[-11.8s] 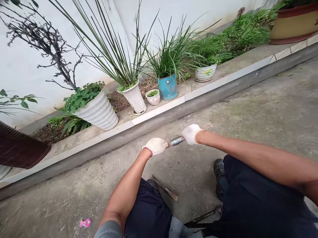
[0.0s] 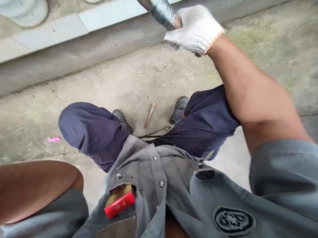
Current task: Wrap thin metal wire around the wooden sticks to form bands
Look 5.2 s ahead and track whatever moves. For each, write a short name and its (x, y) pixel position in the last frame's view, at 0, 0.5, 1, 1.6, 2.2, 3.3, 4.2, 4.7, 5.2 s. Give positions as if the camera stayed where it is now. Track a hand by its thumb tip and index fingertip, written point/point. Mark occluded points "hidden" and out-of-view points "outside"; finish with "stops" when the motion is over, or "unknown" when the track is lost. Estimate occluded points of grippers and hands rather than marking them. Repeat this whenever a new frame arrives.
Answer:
wooden stick with thick silver wire coil: hidden (171, 25) (163, 34) (165, 38) (171, 59) (170, 49) (162, 68) (158, 81) (163, 69)
wooden stick with thin wire band: (150, 115) (150, 115) (150, 115) (159, 113) (149, 113) (165, 113) (162, 114) (159, 113) (156, 112)

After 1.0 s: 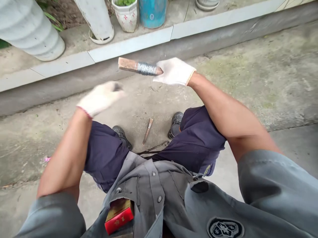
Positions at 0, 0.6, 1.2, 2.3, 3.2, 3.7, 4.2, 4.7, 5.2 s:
wooden stick with thick silver wire coil: (156, 70) (157, 73) (163, 85) (162, 79) (156, 94) (153, 104) (157, 92) (148, 102) (150, 107)
wooden stick with thin wire band: (148, 131) (155, 131) (146, 130) (161, 130) (158, 130) (155, 130) (152, 129) (155, 123) (153, 124)
left hand: (128, 97)/(128, 87) (151, 100)/(147, 109) (150, 102)/(144, 108) (147, 104)/(140, 111) (145, 108)/(139, 115) unknown
right hand: (154, 80)/(161, 76) (157, 85)/(161, 82) (164, 93)/(165, 90) (158, 92)/(162, 88) unknown

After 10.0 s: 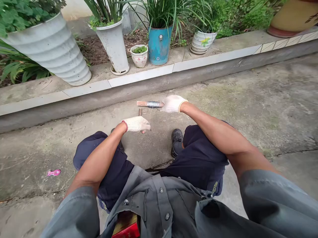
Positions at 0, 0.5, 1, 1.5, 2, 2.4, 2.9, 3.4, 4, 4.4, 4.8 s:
wooden stick with thick silver wire coil: (160, 104) (162, 130) (165, 108) (164, 130) (161, 106) (164, 111) (167, 115) (158, 108) (161, 107) (162, 117) (167, 115)
wooden stick with thin wire band: (140, 116) (137, 114) (134, 116) (130, 119) (126, 124) (124, 129) (126, 130) (124, 134) (130, 131) stops
left hand: (150, 128)/(143, 133) (146, 121)/(142, 126) (150, 126)/(144, 131) (145, 121)/(142, 126) (151, 121)/(145, 127) (148, 122)/(145, 122) (149, 123)/(143, 129) (145, 121)/(142, 125) (148, 120)/(143, 126) (144, 120)/(142, 123) (147, 123)/(141, 128)
right hand: (162, 112)/(166, 109) (169, 136)/(170, 132) (166, 114)/(168, 112) (171, 136)/(172, 133) (161, 112)/(166, 111) (164, 121)/(169, 120) (169, 120)/(170, 117) (158, 118)/(164, 117) (163, 114)/(165, 112) (165, 127)/(168, 125) (170, 120)/(170, 118)

